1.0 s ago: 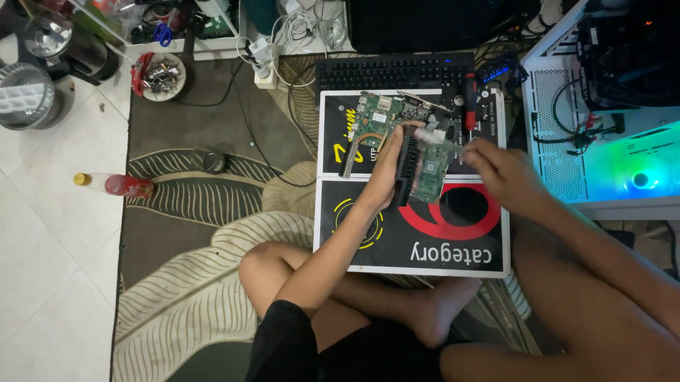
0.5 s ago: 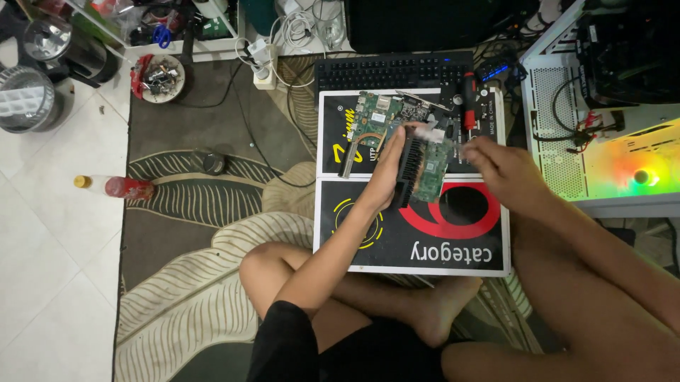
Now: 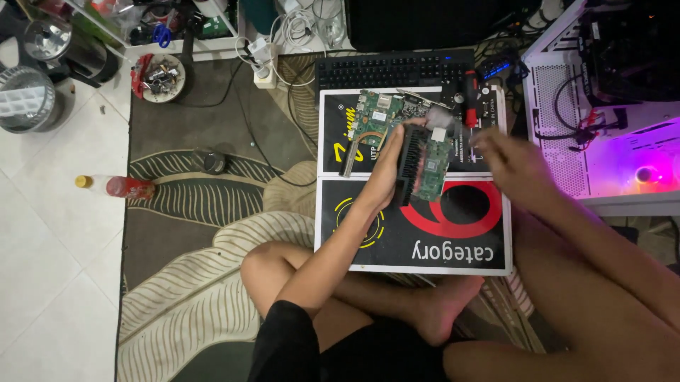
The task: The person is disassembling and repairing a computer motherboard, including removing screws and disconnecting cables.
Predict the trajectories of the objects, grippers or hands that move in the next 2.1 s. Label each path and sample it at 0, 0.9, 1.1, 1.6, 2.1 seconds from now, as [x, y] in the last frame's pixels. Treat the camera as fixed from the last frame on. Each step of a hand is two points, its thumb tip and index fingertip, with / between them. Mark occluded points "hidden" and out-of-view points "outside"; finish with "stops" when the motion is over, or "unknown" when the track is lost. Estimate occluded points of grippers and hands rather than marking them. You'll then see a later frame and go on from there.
toothbrush: [458, 129] [465, 147] [447, 169] [453, 164] [449, 156]
left hand: [400, 125]/[423, 123] [404, 132]/[431, 116] [409, 118]/[425, 125] [406, 125]/[433, 126] [417, 121]/[442, 132]
right hand: [478, 155]/[473, 149] [482, 139]/[475, 158] [467, 156]/[468, 162] [478, 150]/[476, 154] [466, 151]/[486, 147]

